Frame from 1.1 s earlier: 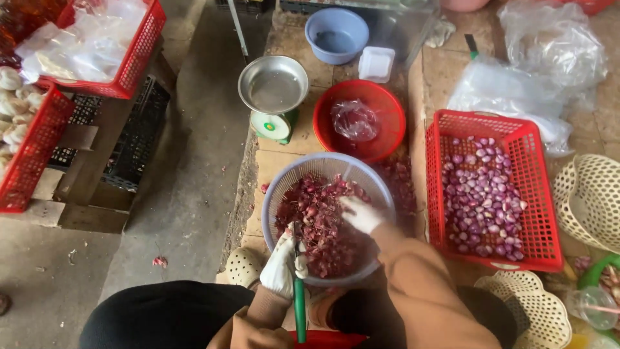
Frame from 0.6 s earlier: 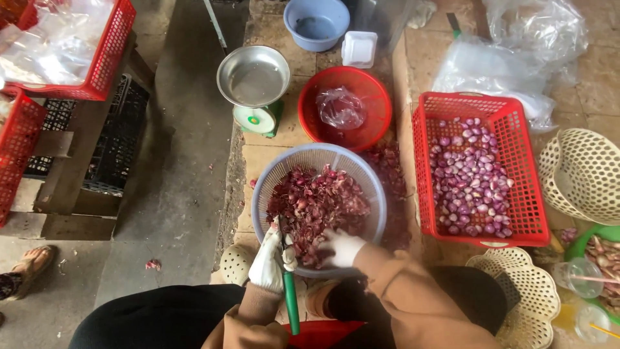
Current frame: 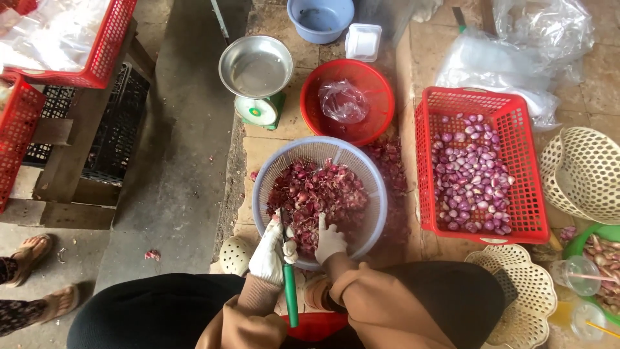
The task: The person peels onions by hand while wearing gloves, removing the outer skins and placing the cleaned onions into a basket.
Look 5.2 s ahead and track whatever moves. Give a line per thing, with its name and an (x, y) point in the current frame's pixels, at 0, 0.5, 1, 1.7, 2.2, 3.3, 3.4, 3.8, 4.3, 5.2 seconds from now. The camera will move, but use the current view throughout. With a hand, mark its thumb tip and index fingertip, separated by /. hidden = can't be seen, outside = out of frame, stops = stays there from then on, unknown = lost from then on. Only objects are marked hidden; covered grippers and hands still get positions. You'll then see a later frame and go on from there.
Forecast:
green-handled knife: (289, 269) (291, 273) (298, 273) (299, 278) (299, 276) (309, 277) (309, 276) (313, 278) (305, 278) (316, 257)
handful of red onion skins: hidden (335, 231) (341, 232) (404, 234) hidden hidden hidden hidden hidden hidden
small red onion: hidden hidden hidden hidden hidden (328, 224) (327, 225) (328, 228) (318, 233) (327, 229)
left hand: (274, 278)/(274, 270) (285, 227)/(288, 216) (299, 230)/(298, 214) (303, 235)/(296, 213) (299, 234)/(292, 212) (320, 254)/(320, 217) (322, 255)/(321, 218) (329, 255)/(323, 223) (310, 240)/(315, 237) (323, 252)/(320, 219)
right hand: (317, 252)/(322, 215) (342, 224)/(338, 208) (345, 217)/(341, 216) (399, 214)/(410, 208) (382, 213)/(376, 207) (330, 230)/(329, 215) (330, 229)/(330, 217) (329, 229)/(332, 222) (320, 235)/(321, 230) (327, 228)/(319, 216)

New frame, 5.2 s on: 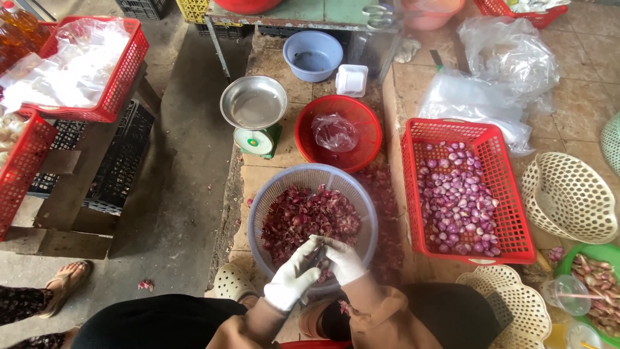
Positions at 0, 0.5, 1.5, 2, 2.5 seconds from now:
green-handled knife: (312, 276) (306, 286) (296, 293) (298, 295) (300, 302)

